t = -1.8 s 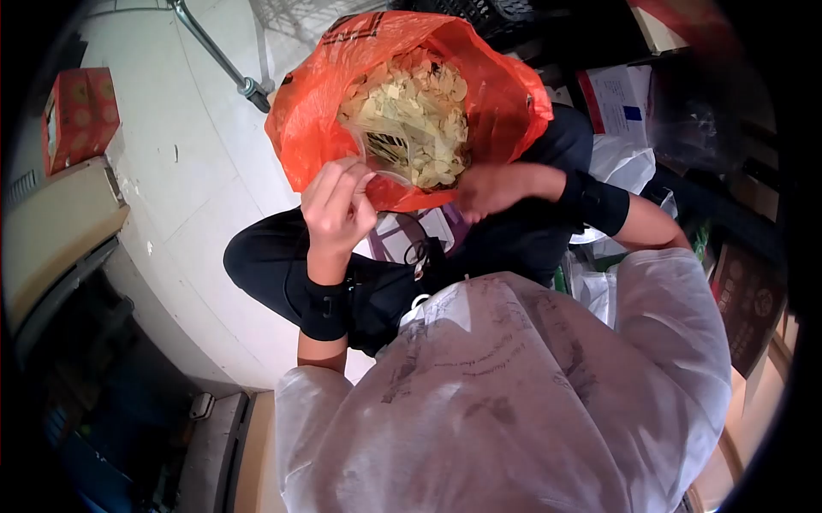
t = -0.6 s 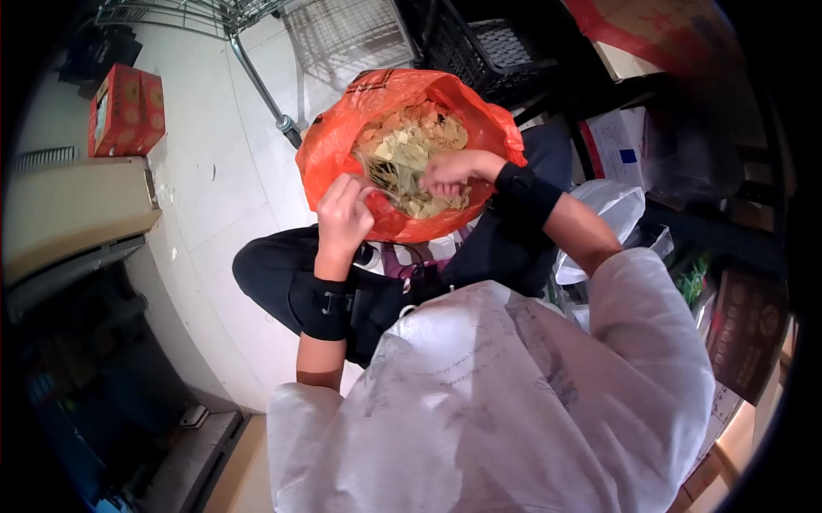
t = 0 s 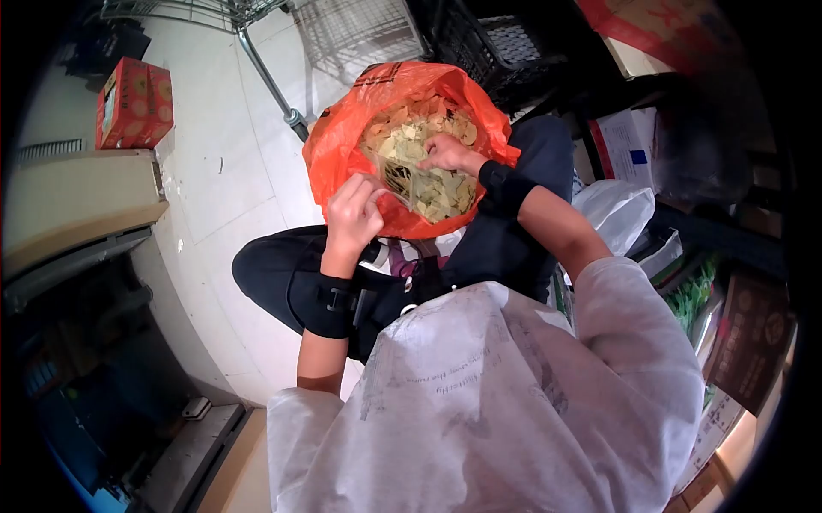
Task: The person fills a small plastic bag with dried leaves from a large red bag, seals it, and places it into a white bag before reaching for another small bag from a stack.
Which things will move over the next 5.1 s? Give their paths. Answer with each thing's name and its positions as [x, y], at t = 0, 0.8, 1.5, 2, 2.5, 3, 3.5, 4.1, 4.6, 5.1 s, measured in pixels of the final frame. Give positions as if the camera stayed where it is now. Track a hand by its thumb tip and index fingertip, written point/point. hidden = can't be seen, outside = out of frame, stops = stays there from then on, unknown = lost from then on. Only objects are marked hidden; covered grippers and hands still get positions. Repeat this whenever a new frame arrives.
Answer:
small clear plastic zip bag: [399, 177] [407, 182] [412, 178] [418, 181] [415, 190] [417, 189] [419, 179] [414, 168] [413, 169] [409, 176]
handful of dried leaves: hidden [441, 130] [437, 130] [439, 126] [417, 161] [417, 172] hidden hidden hidden hidden
left hand: [371, 190]/[377, 187] [382, 183]/[387, 182] [387, 181]/[389, 181] [400, 178]/[398, 176] [404, 181]/[403, 177] [405, 181]/[403, 178] [402, 181]/[400, 180] [380, 189]/[386, 187] [378, 178]/[386, 170] [377, 185]/[386, 178]
right hand: [416, 165]/[427, 155] [439, 138]/[453, 138] [441, 138]/[455, 136] [437, 142]/[453, 149] [420, 169]/[433, 162] [426, 177]/[428, 162] [439, 173]/[427, 162] [456, 172]/[448, 162] [456, 166]/[442, 155] [455, 182]/[440, 168]

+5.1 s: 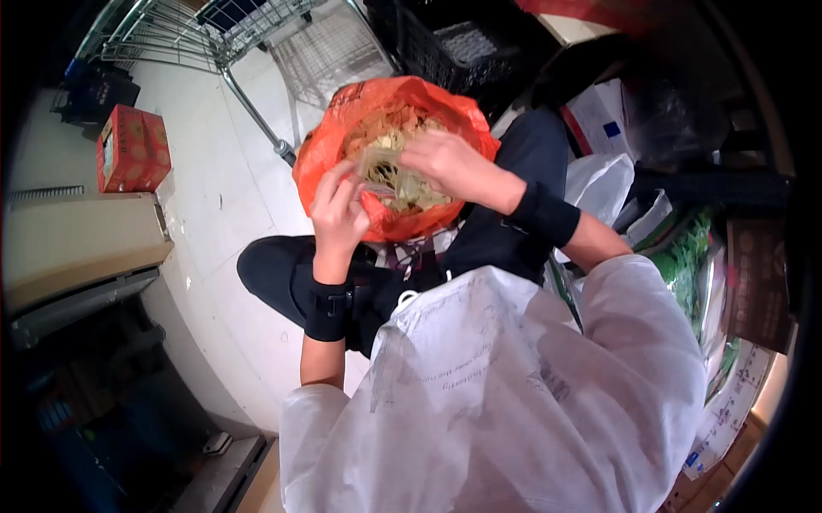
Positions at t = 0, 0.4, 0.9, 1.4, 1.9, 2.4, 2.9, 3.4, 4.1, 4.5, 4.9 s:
small clear plastic zip bag: [380, 171] [387, 178] [382, 174] [383, 171] [378, 173] [371, 175] [373, 175] [379, 177] [382, 184] [383, 180] [365, 163]
handful of dried leaves: hidden hidden hidden hidden hidden hidden hidden [413, 124] [388, 172] [385, 179] hidden
right hand: [423, 171]/[406, 160] [424, 174]/[407, 162] [421, 185]/[411, 176] [418, 178]/[404, 168] [396, 159]/[385, 153] [390, 111]/[392, 115] [398, 110]/[405, 115] [406, 126]/[424, 127] [378, 173]/[387, 162] [398, 161]/[382, 154] [417, 135]/[418, 130]

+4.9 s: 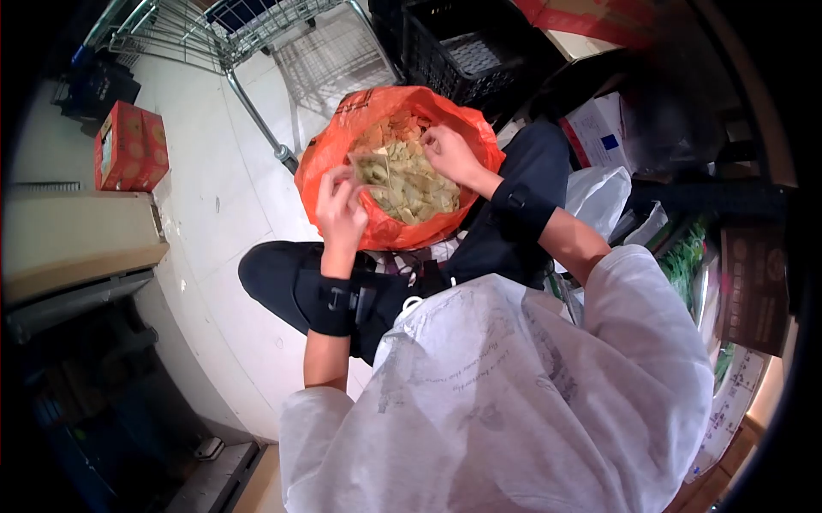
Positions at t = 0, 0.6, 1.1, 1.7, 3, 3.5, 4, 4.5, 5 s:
small clear plastic zip bag: [374, 171] [372, 181] [370, 183] [377, 186] [385, 190] [384, 193] [388, 184] [384, 180] [377, 180]
handful of dried leaves: hidden hidden hidden [426, 148] [386, 174] [388, 188] hidden hidden hidden
left hand: [349, 192]/[356, 179] [348, 197]/[353, 185] [350, 195]/[355, 185] [355, 195]/[361, 186] [367, 192]/[371, 184] [365, 197]/[372, 183] [371, 188]/[373, 183] [370, 188]/[371, 185] [343, 203]/[352, 191]
right hand: [423, 144]/[424, 140] [384, 142]/[396, 144] [382, 152]/[387, 144] [420, 149]/[439, 149] [386, 176]/[395, 167] [390, 181]/[391, 169] [400, 172]/[406, 170] [400, 172]/[398, 167] [419, 177]/[412, 166]

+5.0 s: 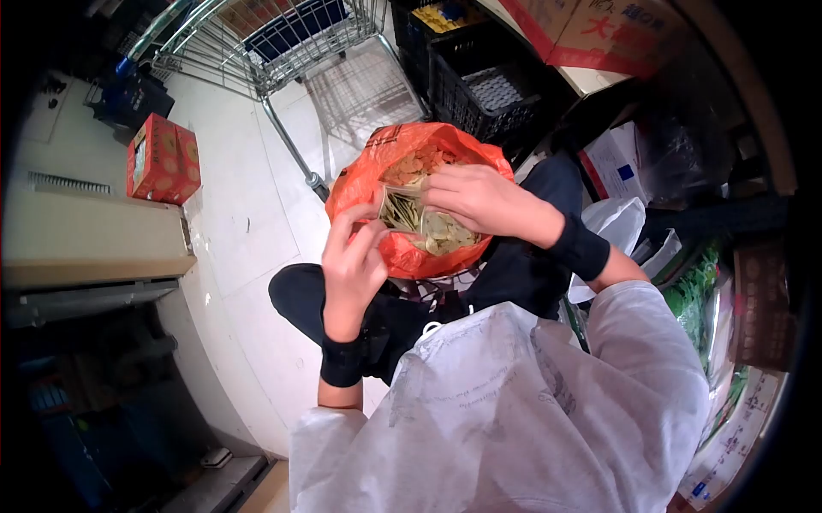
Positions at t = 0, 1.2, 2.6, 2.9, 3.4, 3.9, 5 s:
small clear plastic zip bag: [403, 212] [420, 205] [425, 216] [425, 213] [426, 217] [427, 219] [405, 220]
left hand: [372, 231]/[381, 220] [389, 217]/[397, 210] [394, 231]/[402, 219] [401, 226]/[406, 216] [397, 233]/[402, 224] [395, 231]/[403, 221] [381, 229]/[388, 217]
right hand: [441, 210]/[435, 200] [453, 200]/[446, 194] [461, 206]/[448, 198] [458, 210]/[445, 203] [467, 213]/[452, 204] [464, 216]/[453, 208] [440, 217]/[448, 209]

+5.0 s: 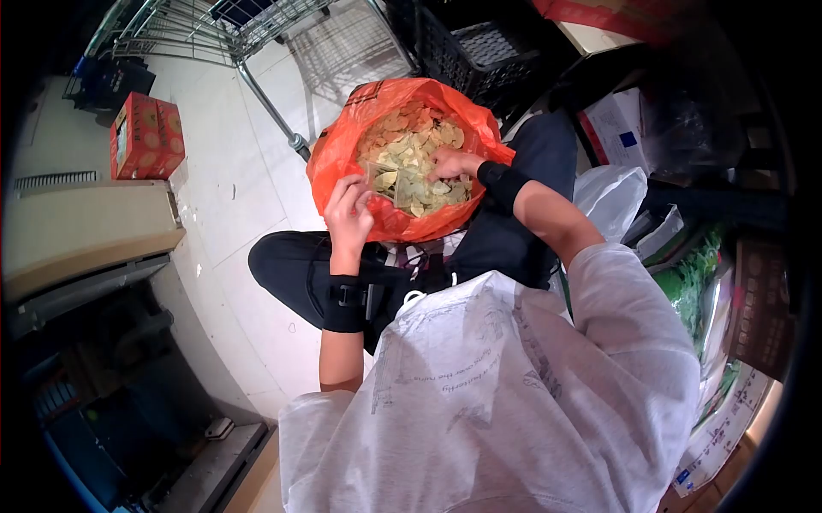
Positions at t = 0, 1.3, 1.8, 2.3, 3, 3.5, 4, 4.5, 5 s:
handful of dried leaves: hidden [417, 146] [416, 133] [386, 168] [391, 184] hidden hidden hidden hidden
left hand: [359, 194]/[366, 182] [363, 194]/[369, 185] [370, 190]/[371, 185] [374, 187]/[374, 182] stops
right hand: [426, 177]/[435, 169] [416, 147]/[429, 146] [421, 132]/[433, 133] [394, 160]/[407, 156] [393, 170]/[391, 161] [406, 168]/[383, 161] [431, 180]/[393, 176] [433, 186]/[391, 175] [429, 195]/[393, 189]

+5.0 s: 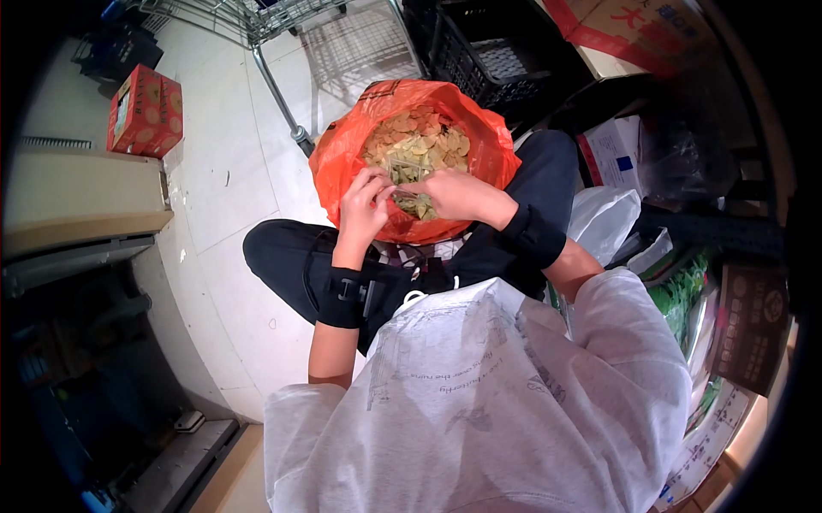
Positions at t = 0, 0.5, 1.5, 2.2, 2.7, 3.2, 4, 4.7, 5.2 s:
small clear plastic zip bag: [406, 181] [405, 183] [401, 180] [404, 184] [402, 188] [397, 173] [382, 171] [385, 173] [388, 174]
handful of dried leaves: hidden hidden hidden [426, 139] [403, 171] hidden hidden hidden hidden
left hand: [387, 184]/[389, 180] [387, 185]/[388, 180] [385, 185]/[386, 179] [387, 183]/[388, 179] [387, 185]/[388, 180] [375, 182]/[379, 175] [361, 189]/[365, 181] [362, 193]/[368, 184] [368, 188]/[375, 180]
right hand: [437, 196]/[402, 187] [422, 170]/[400, 168] [412, 121]/[417, 124] [428, 141]/[436, 147] [407, 173]/[412, 166] [458, 144]/[459, 143] [452, 173]/[456, 170] [450, 169]/[455, 172] [443, 155]/[451, 161]

